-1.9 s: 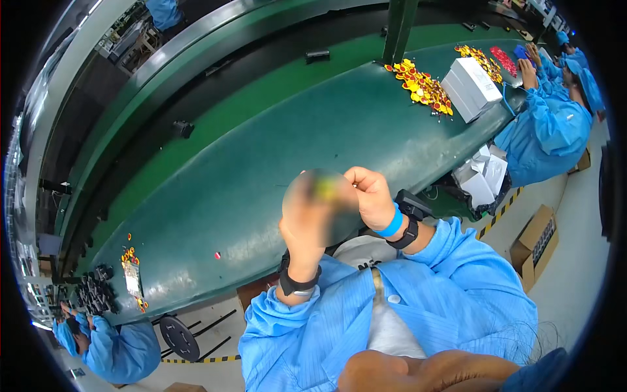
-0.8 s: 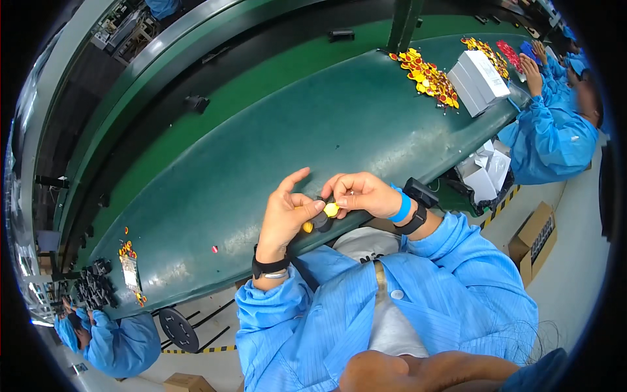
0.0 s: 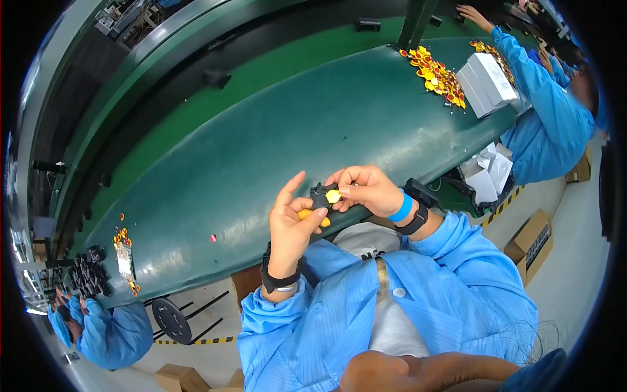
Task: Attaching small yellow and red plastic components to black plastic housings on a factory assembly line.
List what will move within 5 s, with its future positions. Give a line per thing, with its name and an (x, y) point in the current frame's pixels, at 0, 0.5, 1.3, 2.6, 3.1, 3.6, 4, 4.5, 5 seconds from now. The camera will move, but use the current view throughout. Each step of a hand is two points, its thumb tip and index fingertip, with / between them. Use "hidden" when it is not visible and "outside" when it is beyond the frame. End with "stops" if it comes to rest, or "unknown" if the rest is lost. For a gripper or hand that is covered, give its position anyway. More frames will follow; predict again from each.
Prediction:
black plastic housing: (321, 197) (322, 195) (321, 191) (353, 189) (529, 66) (277, 38) (307, 24) stops
yellow hexagonal component: (333, 196) (328, 198) (324, 198) hidden (525, 83) (284, 40) (320, 28) stops
bunch of yellow and red components: hidden hidden hidden hidden hidden (452, 85) (440, 75) (403, 93) (390, 96)
left hand: (324, 211)/(305, 176) (330, 209)/(318, 184) (323, 200)/(315, 186) (325, 202)/(329, 202) (278, 133)/(280, 134) (236, 84)/(224, 65) (241, 109)/(239, 101) (281, 155)/(283, 150) (308, 169)/(311, 165)
right hand: (343, 186)/(343, 192) (341, 192)/(343, 196) (338, 196)/(342, 199) (331, 211)/(341, 201) (367, 166)/(370, 128) (454, 99)/(460, 90) (447, 81)/(447, 73) (404, 77)/(405, 74) (406, 88)/(405, 88)

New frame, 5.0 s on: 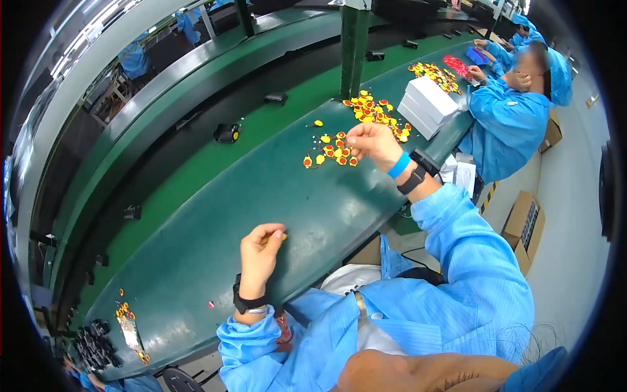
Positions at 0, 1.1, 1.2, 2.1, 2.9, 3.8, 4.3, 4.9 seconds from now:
yellow hexagonal component: (347, 143) (318, 235) (318, 235) (317, 237) (320, 240) (316, 244) stops
left hand: (280, 232)/(282, 228) (307, 241)/(309, 237) (308, 241)/(310, 238) (311, 244)/(312, 238) (313, 243)/(315, 243) (253, 337)/(253, 335) (256, 323)/(250, 322) (251, 330)/(249, 331)
right hand: (350, 140)/(350, 139) (327, 228)/(325, 234) (327, 229)/(326, 236) (324, 237)/(325, 240) (327, 238)/(329, 242) (324, 241)/(326, 245) stops

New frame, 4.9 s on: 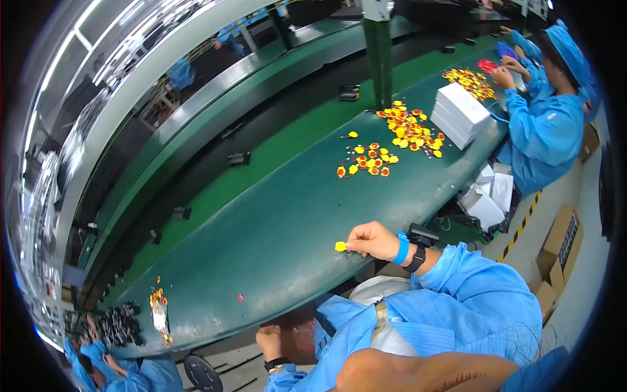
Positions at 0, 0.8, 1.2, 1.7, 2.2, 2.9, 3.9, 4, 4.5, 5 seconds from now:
yellow hexagonal component: (340, 246) (340, 262) (340, 270) (338, 268) (345, 254) (355, 227) (335, 239) (329, 246) (328, 257) (329, 260)
black plastic housing: (155, 236) (155, 236) (155, 236) (155, 236) (155, 236) (176, 208) (224, 239) (235, 249) (259, 282) (254, 288)
left hand: (277, 327)/(275, 328) (354, 272)/(350, 257) (346, 272)/(338, 262) (343, 270)/(338, 261) (319, 261)/(313, 252) (171, 214)/(175, 220) (273, 250)/(270, 245) (296, 257)/(292, 252) (328, 268)/(322, 266) (330, 268)/(325, 270)
right hand: (347, 245)/(350, 250) (353, 263)/(358, 267) (342, 263)/(349, 268) (345, 264)/(347, 264) (353, 253)/(356, 254) (363, 227)/(367, 229) (344, 238)/(346, 243) (338, 244)/(339, 249) (338, 254)/(342, 260) (338, 259)/(343, 263)

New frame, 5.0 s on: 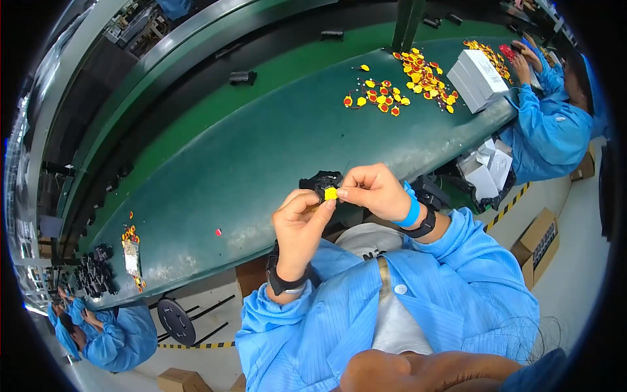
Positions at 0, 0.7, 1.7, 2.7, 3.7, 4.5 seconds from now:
yellow hexagonal component: (330, 193) (337, 202) (341, 192) hidden (335, 100) hidden
black plastic housing: (321, 183) (323, 187) (328, 185) (333, 183) (338, 103) (271, 66)
left hand: (330, 203)/(323, 205) (336, 208)/(332, 205) (336, 201)/(333, 194) (316, 195)/(317, 179) (249, 281)/(250, 281) (267, 275)/(264, 277)
right hand: (341, 193)/(345, 199) (343, 202)/(343, 192) (344, 197)/(349, 187) (351, 194)/(348, 183) (335, 95)/(340, 97) (328, 79)/(325, 82)

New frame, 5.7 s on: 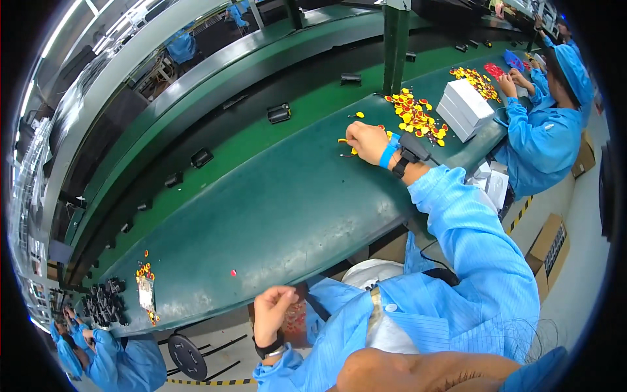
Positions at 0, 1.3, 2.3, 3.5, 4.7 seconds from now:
yellow hexagonal component: (343, 141) (338, 226) (352, 212) (365, 196) (363, 195)
left hand: (291, 293)/(293, 293) (334, 232)/(331, 220) (266, 316)/(265, 318) (284, 314)/(283, 319) (186, 206)/(187, 202)
right hand: (353, 142)/(352, 140) (343, 220)/(347, 226) (358, 207)/(361, 214) (372, 195)/(373, 199) (373, 196)/(375, 200)

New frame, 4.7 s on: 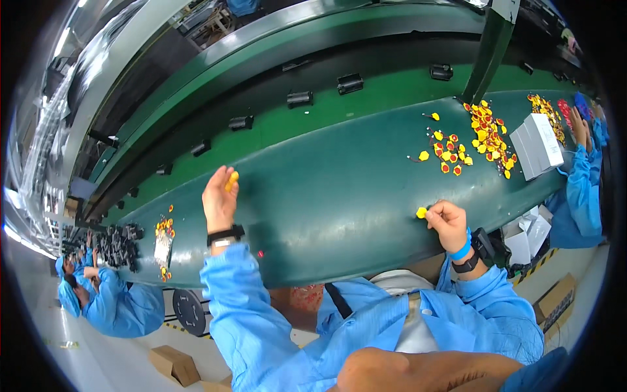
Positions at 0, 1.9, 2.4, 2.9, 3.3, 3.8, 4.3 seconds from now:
yellow hexagonal component: (421, 213) (389, 239) (385, 240) (383, 244) (385, 250) (346, 182) hidden
black plastic housing: (241, 122) (379, 228) (377, 232) (379, 232) (378, 230) (339, 180) (315, 98)
left hand: (222, 172)/(224, 166) (379, 249)/(376, 242) (381, 251)/(375, 247) (383, 251)/(375, 251) (385, 253)/(378, 252) (343, 191)/(340, 188) (317, 108)/(310, 92)
right hand: (428, 213)/(429, 218) (398, 238)/(399, 244) (394, 240)/(400, 248) (392, 242)/(395, 233) (392, 249)/(395, 244) (415, 203)/(416, 180) (420, 165)/(420, 159)

